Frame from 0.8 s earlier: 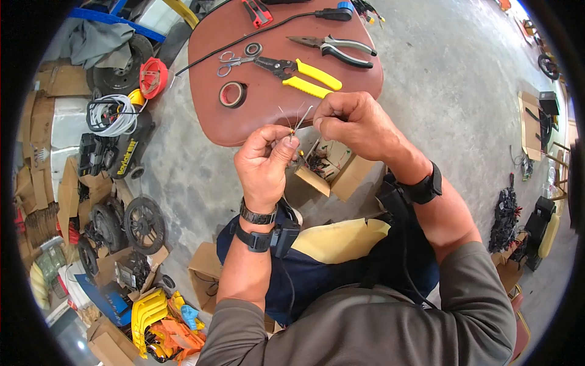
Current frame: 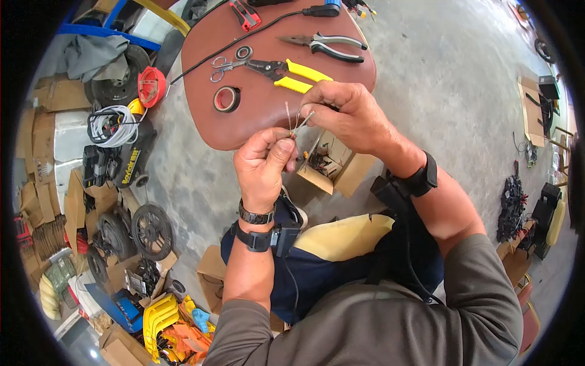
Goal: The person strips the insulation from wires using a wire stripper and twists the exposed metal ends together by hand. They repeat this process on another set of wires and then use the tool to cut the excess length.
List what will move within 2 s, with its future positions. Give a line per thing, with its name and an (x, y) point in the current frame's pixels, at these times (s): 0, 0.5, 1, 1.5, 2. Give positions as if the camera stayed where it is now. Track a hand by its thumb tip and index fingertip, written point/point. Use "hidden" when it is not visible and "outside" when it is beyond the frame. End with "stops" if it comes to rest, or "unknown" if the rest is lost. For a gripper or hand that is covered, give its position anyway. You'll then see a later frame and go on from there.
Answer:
left hand: (287, 141)/(290, 138) (297, 142)/(288, 136) (297, 142)/(291, 138) (300, 144)/(293, 141) (302, 145)/(295, 142)
right hand: (309, 112)/(306, 113) (315, 117)/(312, 118) (316, 117)/(315, 119) stops

